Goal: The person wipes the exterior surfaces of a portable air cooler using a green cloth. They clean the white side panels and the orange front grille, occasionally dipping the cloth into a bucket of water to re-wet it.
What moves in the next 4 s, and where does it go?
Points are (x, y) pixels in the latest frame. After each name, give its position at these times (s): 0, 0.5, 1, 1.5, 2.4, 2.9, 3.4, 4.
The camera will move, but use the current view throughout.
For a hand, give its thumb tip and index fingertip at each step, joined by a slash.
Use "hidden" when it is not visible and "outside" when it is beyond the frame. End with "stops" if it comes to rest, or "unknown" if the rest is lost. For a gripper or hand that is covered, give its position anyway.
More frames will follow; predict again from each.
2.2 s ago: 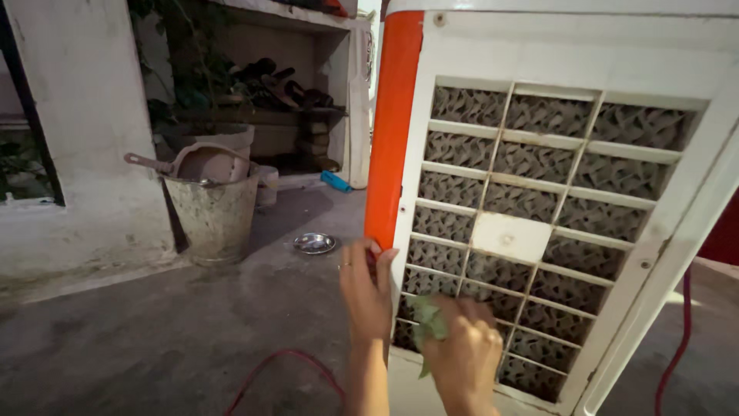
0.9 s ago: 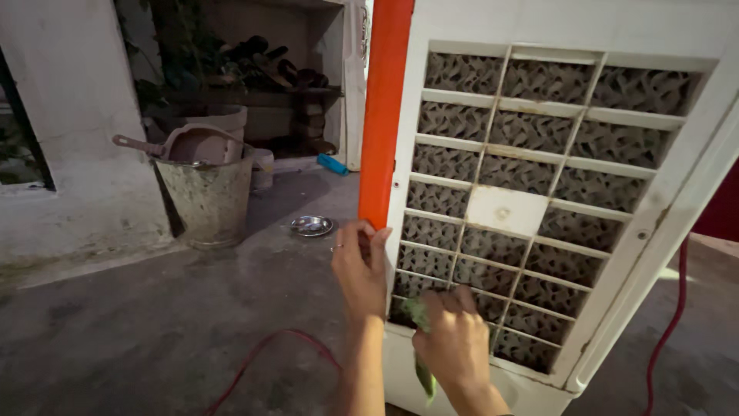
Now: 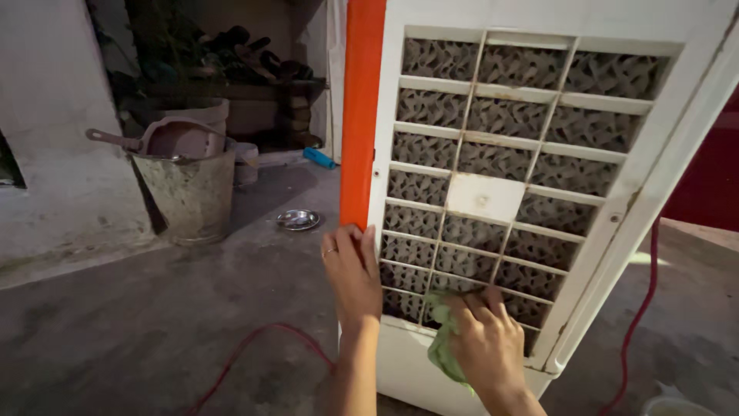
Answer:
green cloth: (445, 335) (474, 345) (496, 351) (531, 366) (522, 335) (514, 339) (455, 290) (454, 294)
left hand: (370, 230)/(358, 237) (423, 270)/(413, 270) (437, 292)/(438, 281) (438, 291)/(440, 279) (444, 283)/(432, 272) (431, 278)/(420, 271) (416, 298)/(416, 269) (411, 287)/(411, 267)
right hand: (459, 327)/(449, 297) (483, 339)/(485, 310) (507, 348)/(498, 304) (543, 354)/(537, 323) (540, 328)/(524, 289) (525, 326)/(526, 286) (453, 286)/(461, 262) (464, 295)/(456, 272)

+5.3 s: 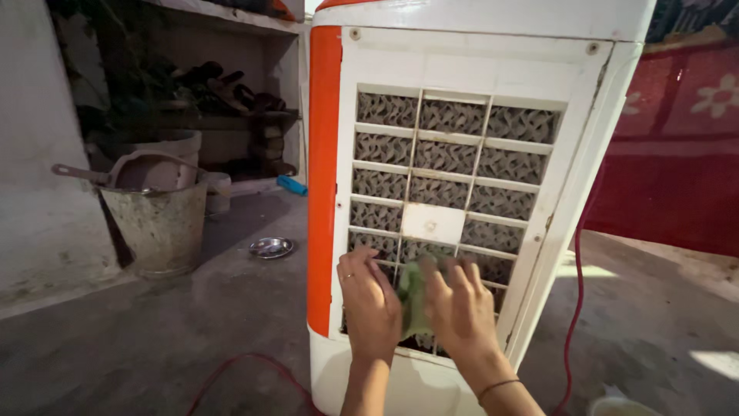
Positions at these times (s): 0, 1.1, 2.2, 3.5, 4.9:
green cloth: (416, 298) (469, 289) (473, 249) (651, 288) outside
left hand: (372, 263)/(374, 253) (423, 260)/(424, 252) (423, 200)/(418, 188) (615, 301)/(617, 280) outside
right hand: (433, 296)/(428, 261) (493, 276)/(488, 256) (500, 238)/(490, 198) (646, 272)/(666, 245) outside

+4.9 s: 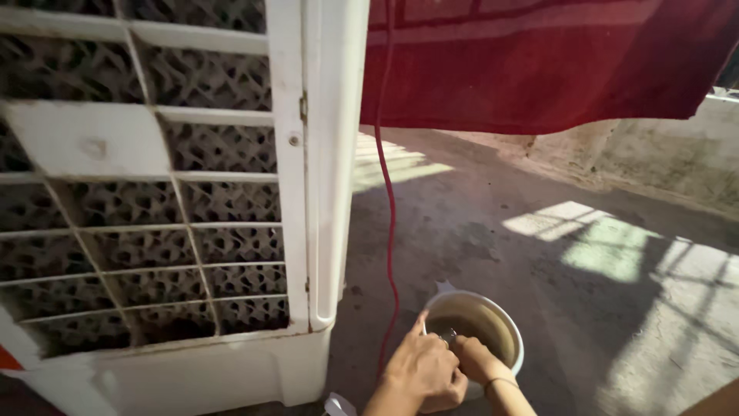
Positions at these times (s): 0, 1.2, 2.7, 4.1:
green cloth: (458, 341) (480, 334) (479, 319) (482, 314)
left hand: (456, 376)/(443, 378) (457, 359)/(446, 303) (462, 318)/(470, 287) (448, 311)/(455, 280)
right hand: (454, 355)/(455, 352) (483, 289)/(469, 311) (504, 289)/(487, 302) (503, 273)/(484, 293)

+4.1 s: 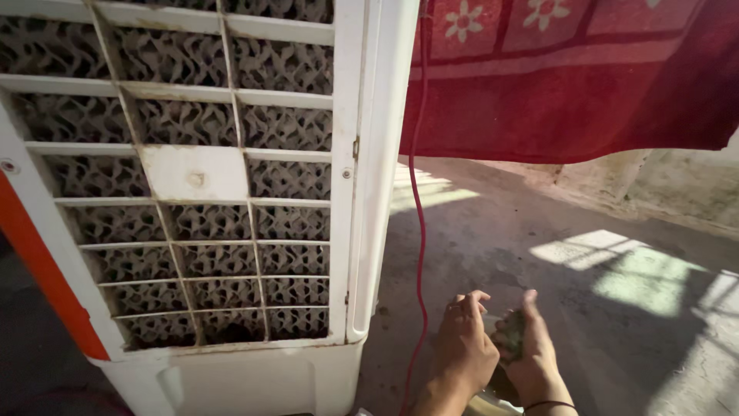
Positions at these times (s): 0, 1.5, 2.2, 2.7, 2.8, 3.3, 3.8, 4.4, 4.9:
green cloth: (510, 335) (267, 199) (199, 215) (261, 224) (278, 213) (234, 193) (291, 147) (400, 135) (391, 135)
orange and white air cooler: (202, 179) (202, 179) (213, 155) (229, 150) (229, 141) (194, 129) (212, 136) (262, 142) (278, 129)
left hand: (475, 328)/(483, 298) (70, 128)/(17, 105) (34, 130)/outside (66, 149)/(13, 184) (81, 148)/outside outside (67, 108)/outside (269, 166)/(170, 106) (188, 132)/(198, 135)
right hand: (532, 295)/(512, 315) (262, 203)/(243, 152) (199, 198)/(168, 111) (243, 216)/(244, 137) (268, 207)/(263, 132) (246, 174)/(248, 121) (267, 125)/(295, 127) (385, 124)/(427, 100) (382, 124)/(410, 120)

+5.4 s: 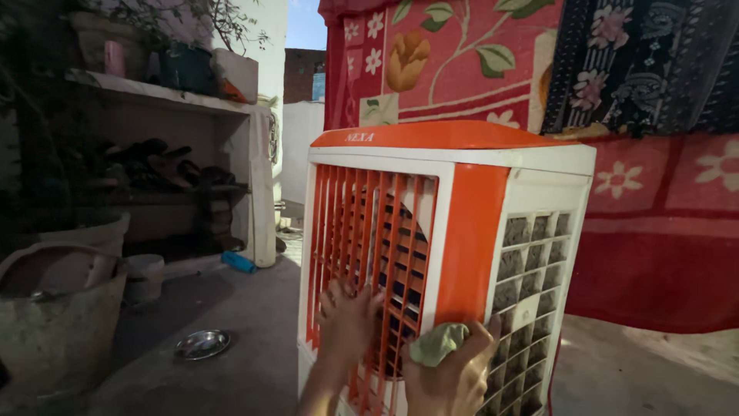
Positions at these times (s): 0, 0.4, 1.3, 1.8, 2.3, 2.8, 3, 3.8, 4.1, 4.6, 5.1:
green cloth: (439, 344) (460, 362) (530, 398) (530, 365) (508, 286) (519, 253) (519, 253) (551, 278) (512, 242) (489, 224) (491, 259)
orange and white air cooler: (439, 300) (452, 300) (416, 316) (396, 324) (400, 251) stops
left hand: (379, 296)/(370, 295) (391, 299)/(381, 291) (401, 326)/(391, 325) (410, 314)/(390, 337) (462, 191)/(439, 199) (493, 217)/(428, 208) (488, 218)/(421, 216) (505, 243)/(481, 202) (484, 244)/(465, 203) (465, 248)/(420, 183) (431, 236)/(411, 187)
right hand: (418, 346)/(473, 325) (425, 347)/(484, 334) (477, 386)/(501, 373) (491, 355)/(543, 326) (500, 252)/(504, 258) (507, 209)/(517, 236) (510, 222)/(527, 214) (555, 271)/(607, 237) (512, 260)/(552, 202) (476, 215)/(505, 208) (481, 249)/(515, 261)

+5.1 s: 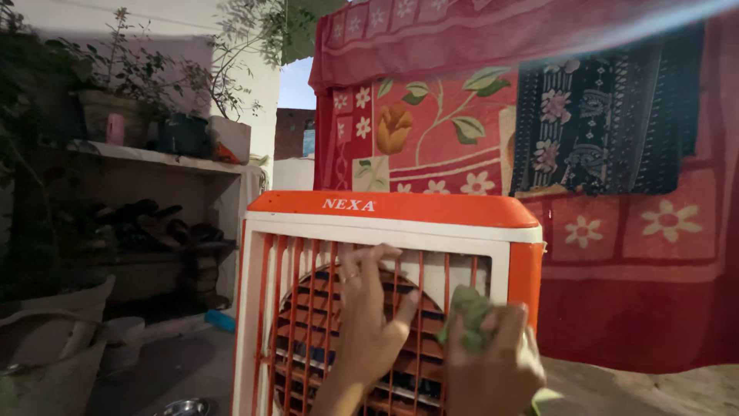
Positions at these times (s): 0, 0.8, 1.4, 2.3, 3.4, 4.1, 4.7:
green cloth: (469, 319) (474, 306) (468, 300) (459, 359) (468, 411) outside outside
left hand: (415, 298)/(397, 254) (420, 296)/(415, 270) (419, 297)/(413, 282) (415, 317)/(413, 305) (351, 340)/(334, 327) (347, 363)/(324, 354) (360, 384)/(321, 337)
right hand: (460, 310)/(489, 321) (460, 303)/(497, 295) (455, 291)/(489, 285) (457, 366)/(475, 401) (456, 399)/(480, 387) outside outside

